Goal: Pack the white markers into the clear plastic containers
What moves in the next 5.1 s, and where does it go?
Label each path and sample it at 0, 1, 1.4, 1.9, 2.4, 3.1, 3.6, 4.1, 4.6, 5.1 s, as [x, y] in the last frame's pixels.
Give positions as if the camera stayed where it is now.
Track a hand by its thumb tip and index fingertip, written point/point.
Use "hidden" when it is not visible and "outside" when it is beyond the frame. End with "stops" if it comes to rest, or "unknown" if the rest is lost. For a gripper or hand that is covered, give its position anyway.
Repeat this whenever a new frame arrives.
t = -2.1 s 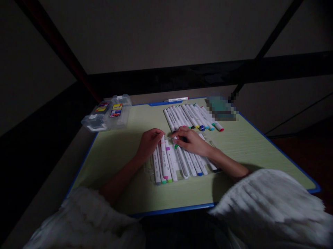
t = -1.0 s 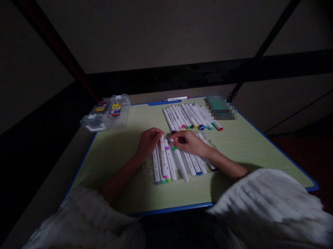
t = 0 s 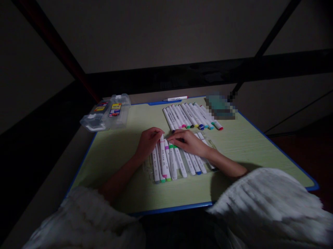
white marker with pink end: [163, 156] [163, 157] [163, 157] [163, 157] [171, 151] [174, 131] [174, 133] [174, 135] stops
left hand: [162, 134]/[163, 135] [162, 134]/[163, 136] [162, 134]/[164, 136] [162, 134]/[163, 136] [162, 131]/[160, 132] [160, 131]/[156, 131] [158, 136]/[159, 135] [159, 137]/[161, 137] [159, 137]/[161, 138] [161, 137]/[160, 145]
right hand: [170, 141]/[166, 143] [174, 168]/[166, 141] [174, 168]/[165, 141] [174, 168]/[166, 141] [174, 141]/[177, 143] [181, 133]/[183, 131] [183, 132]/[179, 131] [183, 133]/[179, 134] stops

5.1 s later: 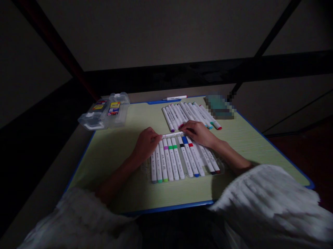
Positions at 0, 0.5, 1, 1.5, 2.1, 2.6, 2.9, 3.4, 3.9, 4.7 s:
white marker with lime end: [163, 160] [163, 160] [163, 160] [163, 160] [162, 160] [156, 158] stops
left hand: [160, 136]/[159, 144] [160, 136]/[157, 145] [158, 135]/[157, 142] [162, 139]/[160, 141] [162, 136]/[159, 136] [158, 136]/[157, 138] [158, 137]/[158, 139] [156, 138]/[158, 139] [157, 139]/[160, 139] [155, 132]/[157, 139]
right hand: [184, 130]/[180, 133] [184, 130]/[180, 133] [184, 130]/[181, 133] [184, 130]/[180, 133] [184, 130]/[180, 133] [184, 130]/[180, 133] [184, 130]/[180, 133] [184, 130]/[180, 133] [195, 133]/[187, 137] [195, 133]/[188, 138]

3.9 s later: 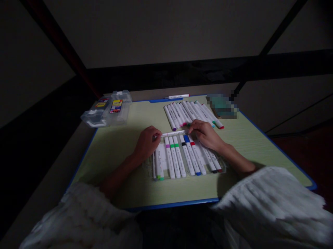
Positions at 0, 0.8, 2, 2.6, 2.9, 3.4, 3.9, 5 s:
white marker with red band: [198, 156] [198, 156] [199, 158] [177, 156] [172, 159] [168, 159] stops
left hand: [158, 137]/[162, 138] [157, 130]/[159, 137] [159, 133]/[161, 138] [160, 133]/[162, 138] [160, 133]/[161, 138] [160, 133]/[162, 138] [166, 143]/[165, 137] [166, 154]/[167, 139]
right hand: [197, 132]/[189, 136] [197, 132]/[190, 136] [186, 139]/[190, 136] [178, 134]/[183, 132] [174, 139]/[175, 137] [173, 141]/[163, 138] [175, 140]/[165, 138] [176, 142]/[168, 139]

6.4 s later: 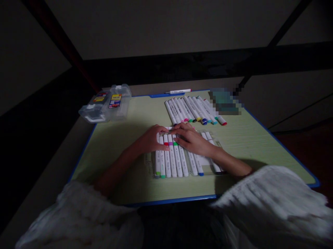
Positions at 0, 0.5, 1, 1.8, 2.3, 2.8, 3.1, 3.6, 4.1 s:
white marker with purple band: [172, 156] [172, 156] [172, 156] [173, 155] [173, 155] [173, 156] [174, 156] [177, 153] [202, 142]
left hand: [168, 150]/[168, 134] [168, 150]/[168, 134] [168, 149]/[168, 134] [168, 150]/[168, 134] [168, 150]/[168, 134] [167, 136]/[167, 136] [164, 131]/[167, 137] [162, 129]/[166, 136] [161, 129]/[165, 135]
right hand: [176, 139]/[169, 136] [176, 139]/[169, 137] [176, 140]/[170, 136] [175, 139]/[171, 136] [175, 139]/[171, 136] [174, 138]/[171, 136] [175, 136]/[173, 135] [179, 130]/[182, 128] [197, 118]/[197, 119]

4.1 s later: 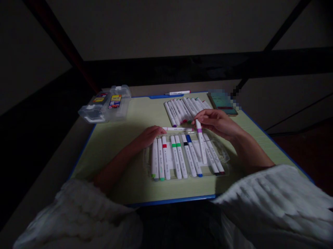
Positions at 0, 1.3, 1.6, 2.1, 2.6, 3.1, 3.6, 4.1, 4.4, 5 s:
white marker with purple band: [201, 142] [202, 156] stops
white marker with blue cap: [194, 156] [194, 156] [194, 156] [195, 156] [195, 155] [196, 153] [184, 149] [178, 157] stops
right hand: [197, 119]/[196, 119] [192, 134]/[188, 136] [192, 135]/[187, 137] [191, 135]/[190, 137] [189, 135]/[192, 135] [188, 131]/[194, 131] [186, 125]/[189, 126] [177, 133]/[181, 135] [177, 135]/[176, 135] [177, 134]/[181, 134]

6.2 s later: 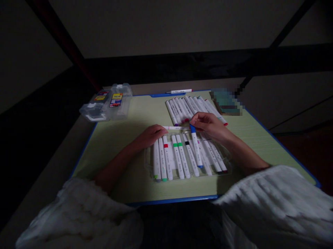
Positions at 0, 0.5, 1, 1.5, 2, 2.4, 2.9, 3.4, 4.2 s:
left hand: [165, 131]/[166, 136] [161, 137]/[163, 134] [157, 143]/[162, 137] [158, 143]/[158, 139] [156, 144]/[155, 139] [156, 137]/[154, 136] [158, 139]/[157, 135] stops
right hand: [189, 122]/[193, 125] [187, 127]/[191, 130] [187, 127]/[191, 130] [187, 127]/[190, 130] [188, 128]/[190, 131] [187, 128]/[190, 131] [187, 128]/[190, 131] [187, 127]/[191, 130] [197, 117]/[202, 120]

